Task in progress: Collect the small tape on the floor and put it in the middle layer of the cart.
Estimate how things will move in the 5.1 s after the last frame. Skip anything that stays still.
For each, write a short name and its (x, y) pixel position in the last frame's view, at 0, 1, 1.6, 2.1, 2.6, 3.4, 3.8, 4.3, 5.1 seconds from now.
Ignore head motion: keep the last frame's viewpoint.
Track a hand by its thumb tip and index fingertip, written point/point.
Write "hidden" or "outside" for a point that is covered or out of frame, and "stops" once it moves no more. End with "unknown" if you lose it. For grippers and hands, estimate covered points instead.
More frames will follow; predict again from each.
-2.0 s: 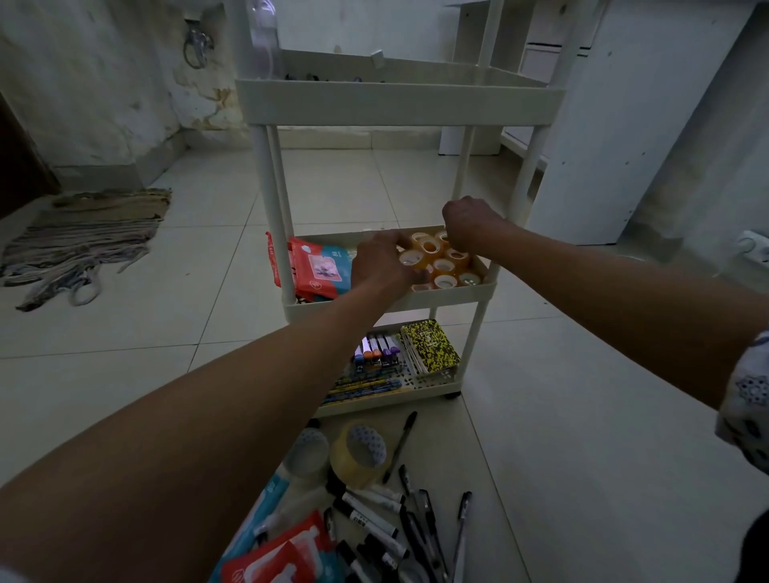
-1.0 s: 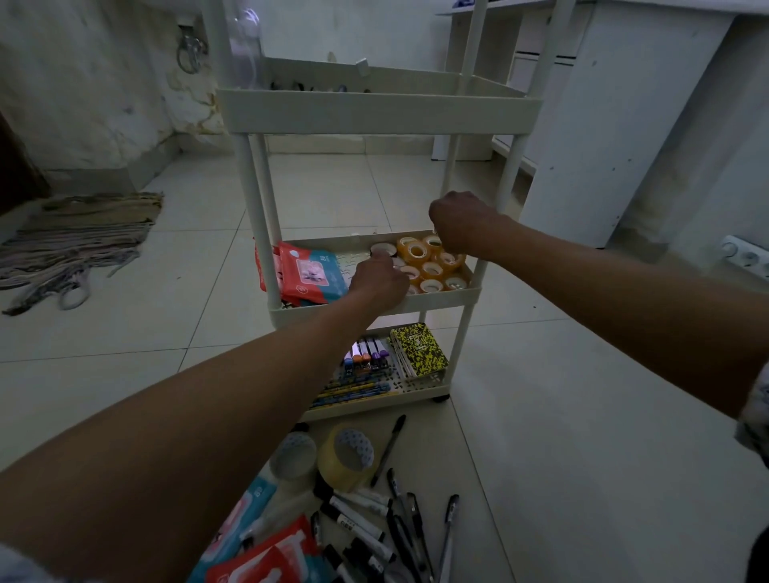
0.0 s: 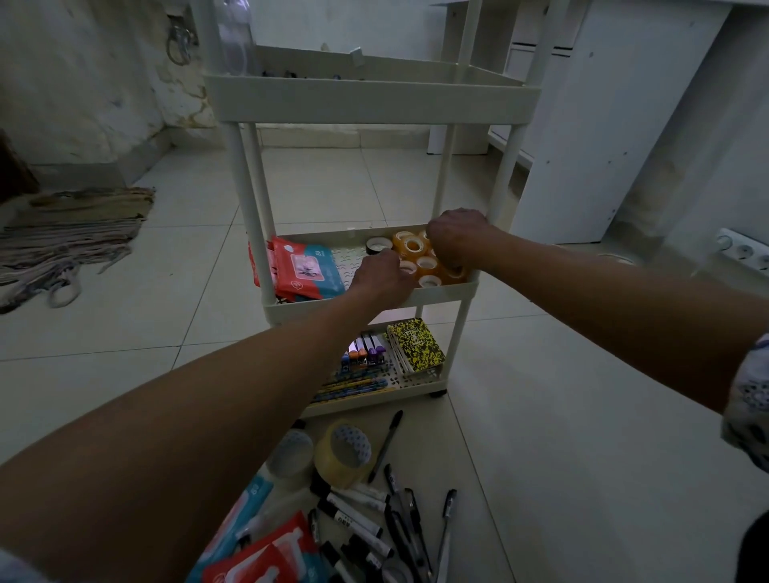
small black tape roll: hidden hidden hidden outside outside outside outside (349, 568) (358, 281)
small black tape roll: hidden hidden hidden (402, 582) (402, 582) (398, 579) (396, 578) (382, 560) (391, 298)
left hand: (405, 269)/(400, 267) (395, 269)/(388, 262) (387, 265)/(383, 256) (390, 262)/(393, 250) (391, 399)/(396, 396) outside/(379, 571) outside/(378, 566) outside/(362, 525) (386, 312)/(385, 283)
right hand: (439, 248)/(439, 235) (398, 254)/(416, 234) (412, 237)/(418, 228) (416, 250)/(416, 252) (420, 385)/(419, 381) (424, 580)/(406, 577) outside/(382, 546) outside/(363, 540) (389, 325)/(393, 300)

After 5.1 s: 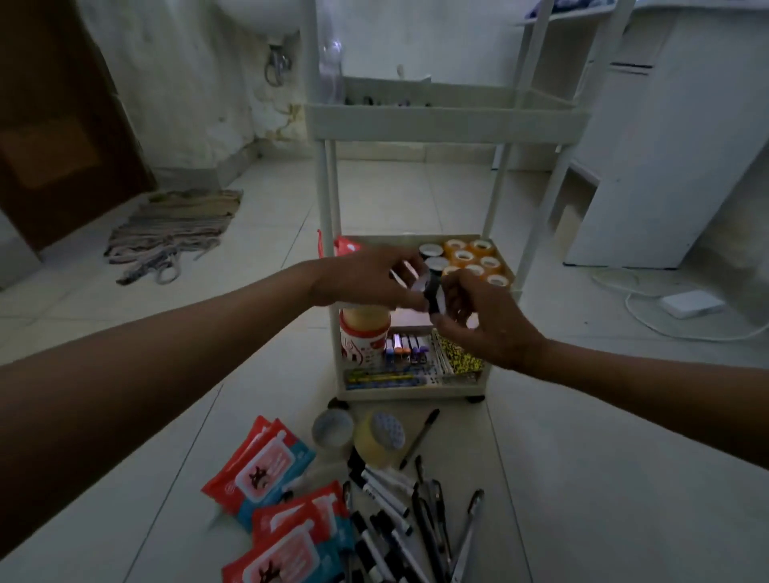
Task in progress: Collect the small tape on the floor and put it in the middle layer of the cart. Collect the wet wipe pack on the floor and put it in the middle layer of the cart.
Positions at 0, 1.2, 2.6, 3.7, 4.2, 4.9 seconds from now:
small black tape roll: (406, 274) (411, 257) (431, 246) stops
small black tape roll: (434, 292) (436, 267) stops
red and teal wet wipe pack: (284, 559) (284, 559) (284, 559) (284, 559) (264, 563) (273, 548)
left hand: (428, 303)/(430, 280) (416, 269)/(398, 244) (427, 256)/(418, 237) (301, 492)/(298, 493) (291, 562)/(293, 509) (292, 563)/(308, 503)
right hand: (430, 317)/(436, 296) (422, 247)/(443, 244) (460, 236)/(458, 235) (367, 445)/(358, 447) (345, 491)/(338, 480) (349, 501)/(349, 484)

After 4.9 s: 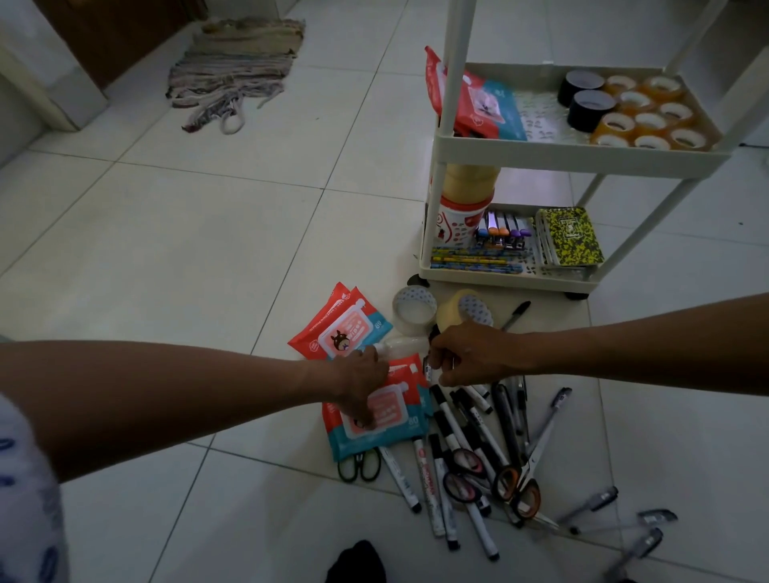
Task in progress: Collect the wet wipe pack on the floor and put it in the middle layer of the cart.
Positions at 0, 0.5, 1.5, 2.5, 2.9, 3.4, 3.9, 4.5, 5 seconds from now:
red and teal wet wipe pack: (375, 414) (379, 402) (472, 348) (462, 366) (456, 327) (454, 339) (456, 350) (473, 344) (518, 291)
red and teal wet wipe pack: (406, 375) (406, 375) (396, 395) (426, 396) (423, 356) (452, 356) (450, 362) (462, 357) (506, 313)
pair of red and teal wipe packs: (342, 327) (342, 327) (342, 327) (342, 327) (342, 327) (353, 343) (362, 349) (395, 341) (459, 302)
left hand: (374, 418)/(388, 370) (382, 399)/(383, 373) (395, 378)/(394, 370) (454, 371)/(454, 368) (452, 326)/(443, 328) (348, 343)/(330, 320) (364, 353)/(353, 339) (396, 339)/(390, 330) (461, 275)/(467, 289)
right hand: (437, 378)/(436, 362) (437, 388)/(431, 364) (493, 339)/(484, 335) (475, 362)/(465, 351) (465, 326)/(457, 322) (469, 347)/(463, 334) (472, 359)/(466, 345) (483, 343)/(471, 332) (511, 271)/(490, 281)

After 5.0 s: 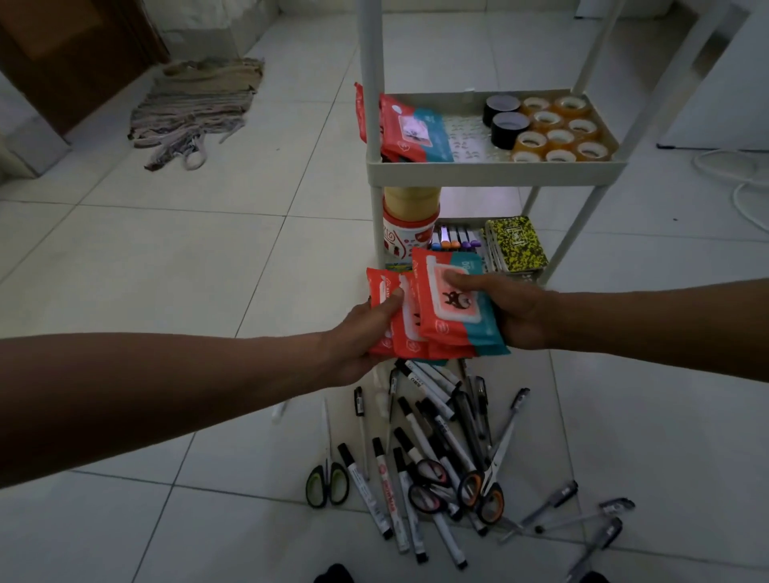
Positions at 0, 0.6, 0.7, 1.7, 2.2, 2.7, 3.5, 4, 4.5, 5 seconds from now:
red and teal wet wipe pack: (457, 301) (467, 303) (468, 304) (475, 85) (457, 102) (464, 129) (466, 127) (458, 125) (457, 115) (465, 120)
red and teal wet wipe pack: (448, 322) (462, 328) (462, 329) (463, 126) (446, 132) (445, 142) (444, 138) (426, 105) (427, 100) (434, 121)
pair of red and teal wipe packs: (400, 315) (440, 333) (442, 334) (446, 137) (433, 143) (426, 148) (422, 145) (404, 105) (404, 104) (407, 124)
left hand: (403, 290)/(414, 302) (435, 266)/(443, 283) (441, 265)/(462, 286) (503, 51)/(468, 67) (469, 75)/(432, 88) (463, 60)/(392, 78) (444, 99)/(394, 84) (454, 134)/(430, 110) (437, 159)/(431, 104) (468, 175)/(474, 148)
right hand: (446, 282)/(433, 293) (456, 285)/(447, 297) (457, 282)/(449, 294) (480, 54)/(473, 75) (456, 82)/(468, 89) (464, 83)/(472, 89) (452, 95)/(458, 98) (446, 102)/(451, 84) (439, 140)/(443, 97) (468, 167)/(476, 125)

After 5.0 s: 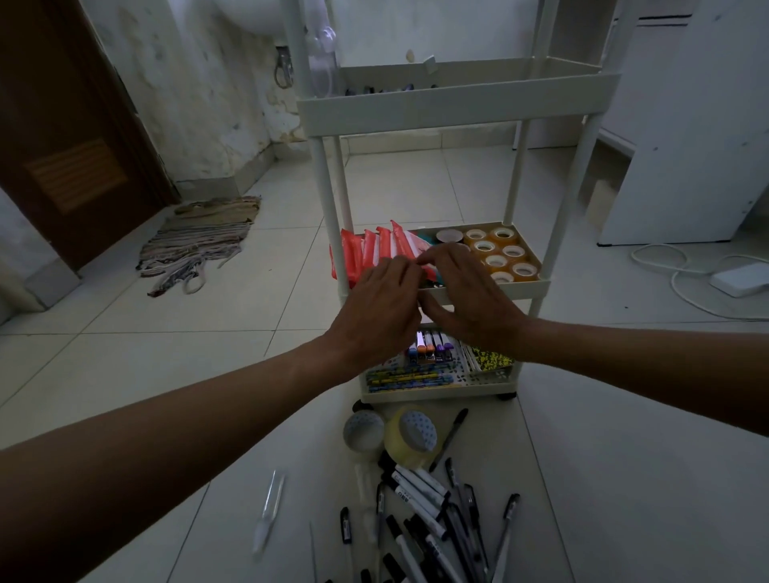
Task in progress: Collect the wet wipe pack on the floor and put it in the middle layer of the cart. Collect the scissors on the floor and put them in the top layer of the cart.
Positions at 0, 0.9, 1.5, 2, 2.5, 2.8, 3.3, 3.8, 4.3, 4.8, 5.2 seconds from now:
small clear spray bottle: (365, 499) (365, 499) (365, 499) (365, 499) (364, 506) (368, 487) (405, 500) (396, 494) (403, 449) (426, 356) (459, 112)
small clear spray bottle: (269, 510) (269, 510) (269, 510) (269, 510) (269, 510) (269, 510) (269, 510) (261, 506) (349, 480) (396, 366) (415, 98)
left hand: (419, 303)/(422, 281) (349, 456)/(357, 442) (331, 464)/(340, 451) (347, 473)/(352, 472) (348, 491)/(377, 479) (357, 502)/(366, 475) (387, 485)/(381, 496) (270, 519)/(249, 480) (360, 469)/(353, 480) (396, 315)/(411, 331) (395, 129)/(413, 136)
right hand: (419, 296)/(421, 264) (471, 458)/(469, 451) (457, 472)/(454, 466) (449, 468)/(443, 462) (440, 473)/(436, 471) (440, 492)/(433, 486) (399, 481)/(409, 502) (387, 475)/(398, 489) (392, 421)/(395, 435) (398, 336)/(396, 347) (406, 135)/(405, 137)

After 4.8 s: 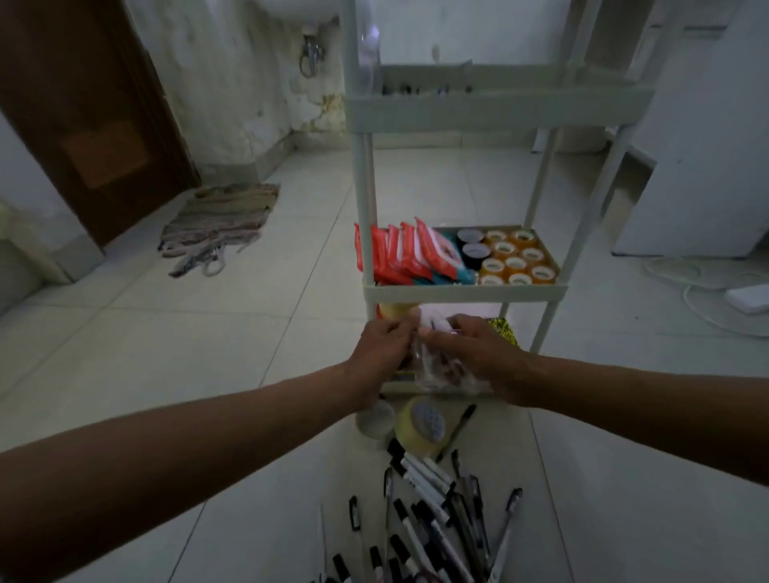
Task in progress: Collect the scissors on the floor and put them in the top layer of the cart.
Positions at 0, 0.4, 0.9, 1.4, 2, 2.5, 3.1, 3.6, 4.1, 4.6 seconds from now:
small clear spray bottle: (449, 349) (506, 131) outside (403, 27) (387, 28) hidden hidden hidden hidden hidden
small clear spray bottle: (425, 355) (473, 118) outside (374, 26) (370, 33) (369, 43) (367, 49) hidden hidden hidden
left hand: (419, 310)/(433, 325) (442, 136)/(457, 144) outside outside/(342, 48) outside/(338, 56) outside/(343, 62) (315, 245)/(345, 261) (392, 447)/(380, 457) (376, 496)/(386, 489) (399, 521)/(413, 517)
right hand: (421, 329)/(419, 340) (453, 143)/(450, 144) outside (353, 50)/(385, 57) (378, 1)/(382, 37) (359, 34)/(374, 56) (415, 222)/(410, 216) (464, 408)/(462, 407) (491, 491)/(470, 476) (489, 501)/(456, 491)

